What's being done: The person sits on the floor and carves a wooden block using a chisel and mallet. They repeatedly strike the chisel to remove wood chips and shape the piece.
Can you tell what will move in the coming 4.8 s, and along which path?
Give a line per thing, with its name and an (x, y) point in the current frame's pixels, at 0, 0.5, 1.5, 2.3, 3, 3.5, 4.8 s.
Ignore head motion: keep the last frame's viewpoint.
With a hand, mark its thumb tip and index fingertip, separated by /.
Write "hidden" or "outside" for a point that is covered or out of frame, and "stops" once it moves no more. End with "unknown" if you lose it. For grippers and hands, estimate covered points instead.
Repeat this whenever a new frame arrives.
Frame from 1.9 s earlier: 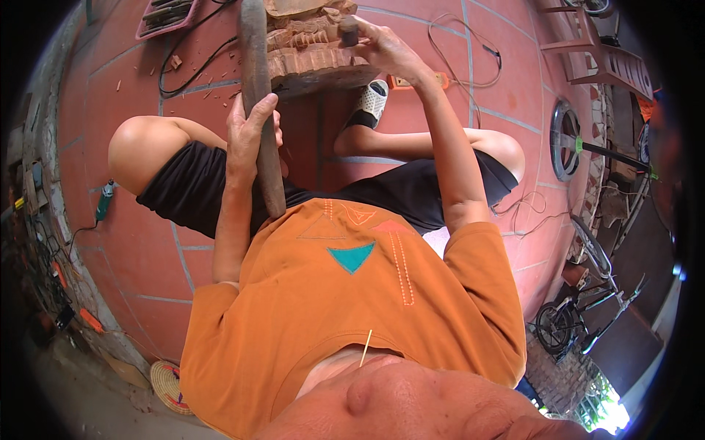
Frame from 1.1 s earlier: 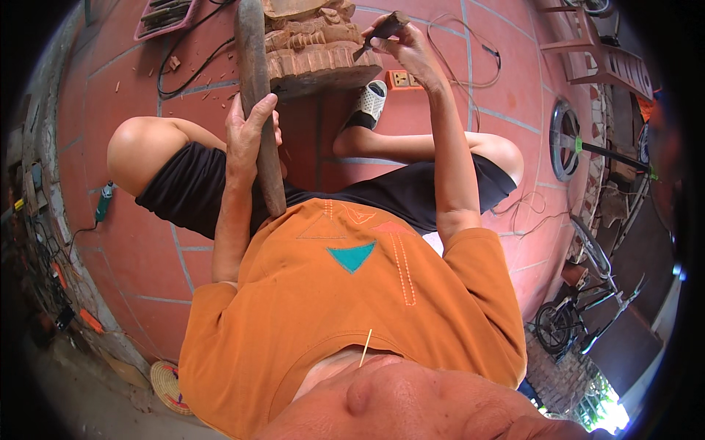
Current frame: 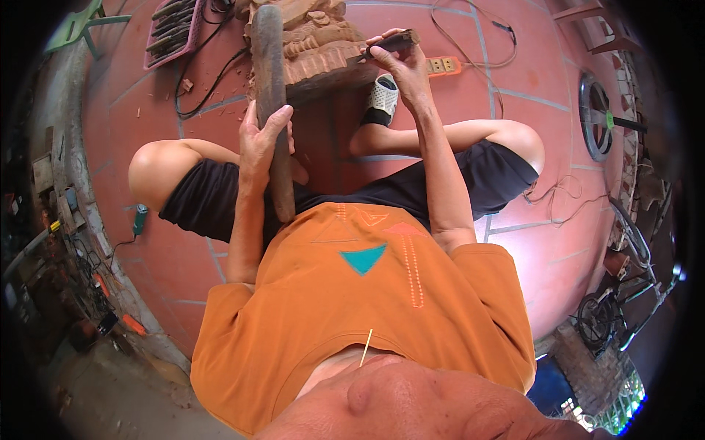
long wooden mallet: (272, 97) (281, 61) (377, 30) (383, 16) (376, 13) (375, 28) (362, 11)
left hand: (291, 106)/(284, 106) (299, 85)/(281, 57) (365, 54)/outside (376, 32)/outside (372, 35)/outside (363, 41)/outside (352, 27)/outside

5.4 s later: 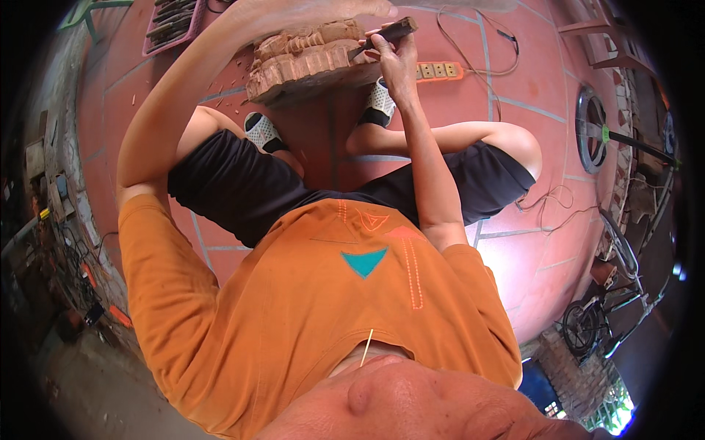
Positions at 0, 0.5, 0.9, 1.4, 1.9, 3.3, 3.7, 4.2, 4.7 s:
long wooden mallet: (405, 2) (380, 2) (367, 9) (369, 5) outside hidden hidden (348, 4) (361, 4)
dark-handled chisel: (386, 35) (388, 34) (382, 34) (378, 33) (380, 29) (371, 24) (373, 24) (394, 37) (381, 33)
left hand: (375, 12)/outside (359, 15)/outside (358, 26)/outside (358, 21)/outside (361, 10)/outside (359, 8)/outside (360, 5)/outside (340, 19)/outside (352, 22)/outside
right hand: (376, 34)/(383, 27) (378, 32)/(386, 25) (370, 29)/(380, 23) (368, 30)/(377, 23) (368, 28)/(376, 23) (359, 26)/(374, 20) (360, 27)/(372, 20) (384, 33)/(395, 27) (367, 35)/(378, 27)

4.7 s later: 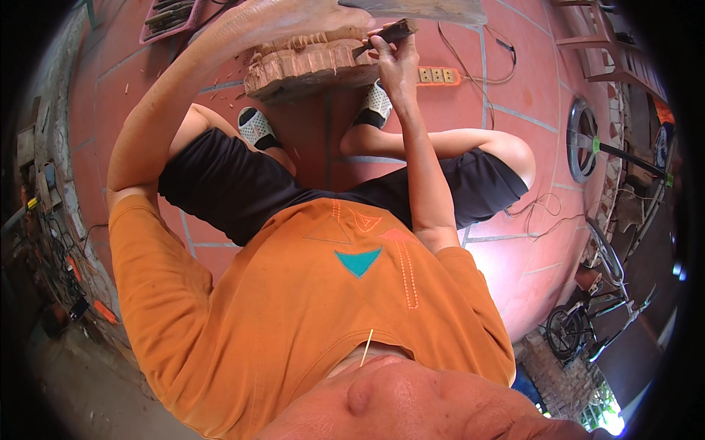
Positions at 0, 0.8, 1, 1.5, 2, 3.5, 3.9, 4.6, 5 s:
long wooden mallet: (374, 5) (377, 5) (371, 1) (373, 7) (361, 10) (363, 12) (355, 8) (369, 13) (365, 18)
dark-handled chisel: (386, 35) (391, 37) (391, 40) (383, 33) (379, 33) (390, 40) (399, 49) (392, 46) (389, 46)
left hand: (365, 23)/outside (360, 21)/outside (360, 17)/outside (362, 29)/outside (358, 25)/outside (355, 31)/outside (343, 26)/outside (371, 36)/outside (367, 40)/outside
right hand: (372, 36)/(383, 29) (380, 34)/(386, 29) (385, 36)/(391, 32) (367, 35)/(379, 29) (369, 34)/(379, 27) (376, 39)/(384, 33) (390, 47)/(398, 40) (378, 47)/(388, 37) (377, 45)/(386, 36)

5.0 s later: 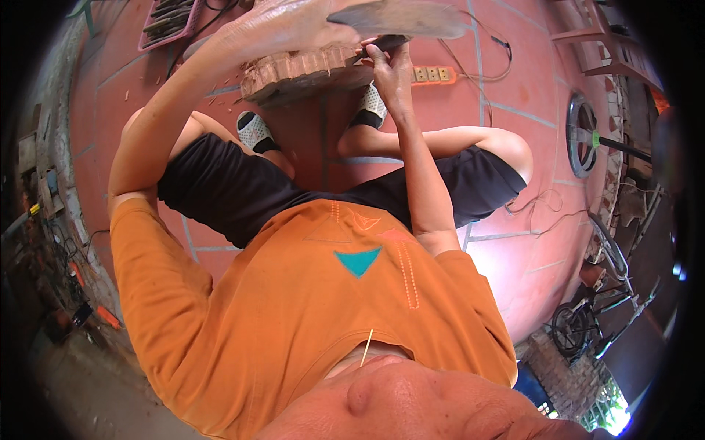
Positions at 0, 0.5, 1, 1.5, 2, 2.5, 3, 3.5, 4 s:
long wooden mallet: (352, 18) (362, 11) outside (246, 16) outside outside outside outside outside
left hand: (355, 39)/outside (364, 32)/outside (320, 9)/outside outside (354, 11)/outside (390, 13)/outside (320, 19)/outside (313, 12)/outside (344, 7)/outside
right hand: (369, 45)/(377, 36) (359, 47)/(372, 39) (377, 44)/(383, 41) (377, 44)/(386, 36) (366, 43)/(376, 32) (363, 41)/(374, 31) (360, 49)/(371, 40) (372, 41)/(385, 30) (361, 34)/(373, 24)

